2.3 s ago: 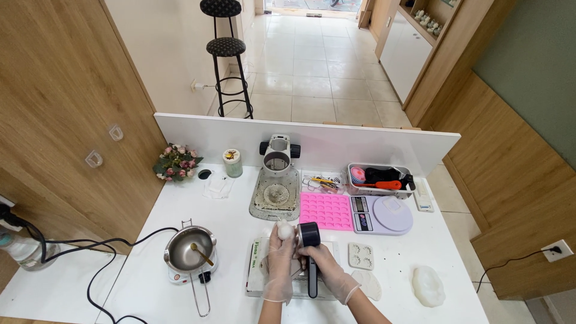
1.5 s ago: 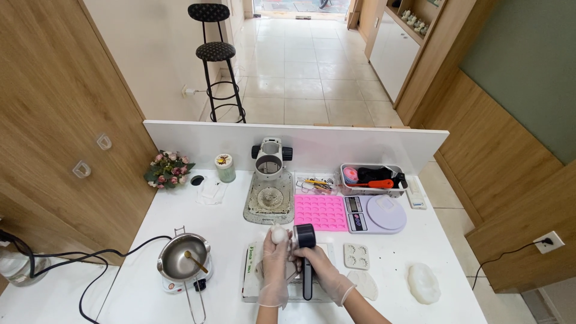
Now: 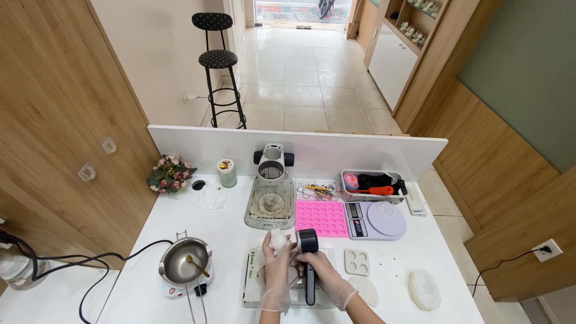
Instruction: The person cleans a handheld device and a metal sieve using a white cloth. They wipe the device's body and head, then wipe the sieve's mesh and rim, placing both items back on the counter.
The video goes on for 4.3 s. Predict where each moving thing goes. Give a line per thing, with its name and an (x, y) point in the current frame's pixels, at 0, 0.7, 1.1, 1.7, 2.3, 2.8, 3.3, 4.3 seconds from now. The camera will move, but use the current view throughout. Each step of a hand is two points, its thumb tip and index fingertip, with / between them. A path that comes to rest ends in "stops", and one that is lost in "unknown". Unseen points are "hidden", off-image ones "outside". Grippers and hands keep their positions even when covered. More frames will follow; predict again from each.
small white molded figure: (278, 240) (279, 242) (279, 242) (286, 245) stops
left hand: (287, 244)/(272, 232) (289, 243)/(285, 236) (290, 245)/(275, 233) (275, 241)/(279, 234) (274, 244)/(279, 242) stops

